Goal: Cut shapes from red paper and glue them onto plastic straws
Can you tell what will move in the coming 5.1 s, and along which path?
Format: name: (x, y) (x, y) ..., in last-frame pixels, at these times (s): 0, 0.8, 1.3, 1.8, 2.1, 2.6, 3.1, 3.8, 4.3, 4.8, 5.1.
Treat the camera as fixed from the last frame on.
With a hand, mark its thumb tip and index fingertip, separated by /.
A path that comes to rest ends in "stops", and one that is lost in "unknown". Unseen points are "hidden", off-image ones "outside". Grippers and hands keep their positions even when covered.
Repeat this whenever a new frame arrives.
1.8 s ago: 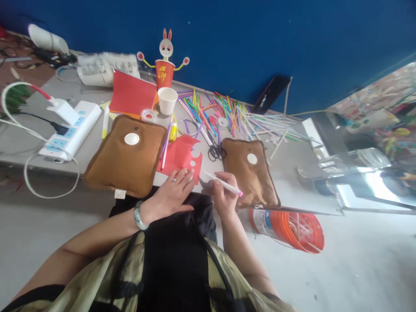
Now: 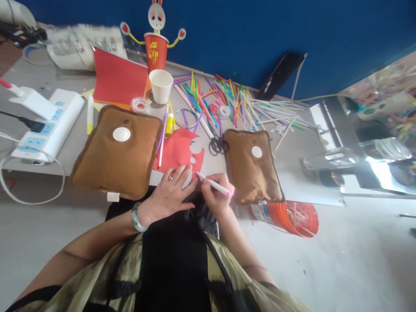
white marker with pink end: (215, 185) (219, 186) (217, 186) (222, 187) (230, 160) (226, 146) (219, 187) (215, 185) stops
right hand: (206, 178)/(207, 181) (211, 179)/(213, 182) (209, 179)/(210, 183) (213, 180)/(213, 178) (223, 165)/(222, 152) (219, 146)/(217, 139) (210, 181)/(210, 183) (205, 179)/(206, 182) stops

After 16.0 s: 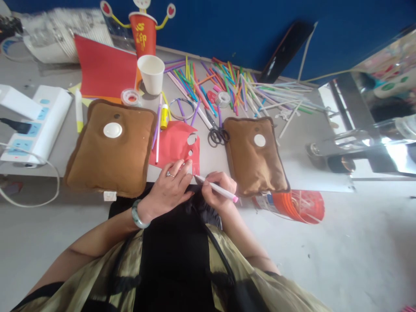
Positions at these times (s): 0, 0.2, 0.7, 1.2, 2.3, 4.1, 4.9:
white marker with pink end: (218, 188) (221, 185) (219, 184) (222, 186) (223, 188) (202, 117) (202, 117)
black-handled scissors: (216, 131) (216, 131) (216, 131) (216, 131) (216, 131) (225, 134) (224, 199)
left hand: (191, 189)/(191, 178) (191, 189)/(191, 177) (191, 189)/(192, 177) (191, 189)/(191, 176) (192, 189)/(190, 177) outside (190, 185)/(195, 189)
right hand: (206, 180)/(208, 182) (210, 176)/(212, 180) (208, 176)/(209, 180) (210, 178)/(212, 180) (211, 178)/(214, 180) (229, 138)/(229, 128) (224, 213)/(225, 200)

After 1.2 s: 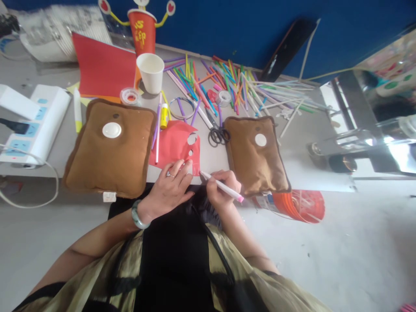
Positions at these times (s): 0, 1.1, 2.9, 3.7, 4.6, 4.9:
white marker with pink end: (223, 186) (224, 188) (202, 117) stops
black-handled scissors: (217, 131) (217, 131) (226, 133) (225, 199) (214, 203) (215, 200)
left hand: (192, 190)/(192, 177) (192, 190)/(191, 177) outside (190, 186)/(195, 189) (190, 187)/(194, 189) (187, 187)/(190, 192)
right hand: (211, 178)/(212, 180) (211, 179)/(214, 180) (230, 137)/(229, 127) (224, 213)/(225, 200) (222, 217)/(218, 205) (222, 211)/(219, 204)

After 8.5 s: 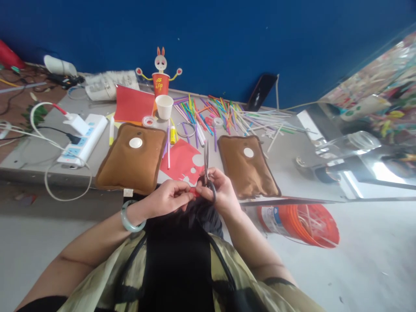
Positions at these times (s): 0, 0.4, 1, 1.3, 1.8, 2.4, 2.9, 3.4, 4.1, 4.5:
black-handled scissors: (206, 172) (210, 167) (203, 200) (199, 196) (199, 190) (203, 190) (200, 192) (201, 192) (201, 191) (214, 181)
small red paper piece: (194, 192) (195, 180) (187, 170) (190, 174) (193, 175) (195, 177) (194, 180) (194, 182) (195, 183) (198, 184)
left hand: (196, 195)/(192, 201) (194, 183)/(190, 187) (185, 172)/(181, 174) (187, 175)/(184, 176) (190, 175)/(189, 176) (193, 175)/(190, 177) (193, 178)/(190, 180) (193, 179)/(191, 181) (194, 178)/(192, 180) (196, 179)/(194, 182)
right hand: (196, 187)/(203, 177) (197, 177)/(206, 172) (194, 210)/(200, 197) (192, 206)/(197, 195) (195, 200)/(198, 195) (198, 202)/(200, 194) (195, 205)/(198, 196) (197, 206)/(199, 198) (197, 204)/(200, 199) (201, 193)/(209, 187)

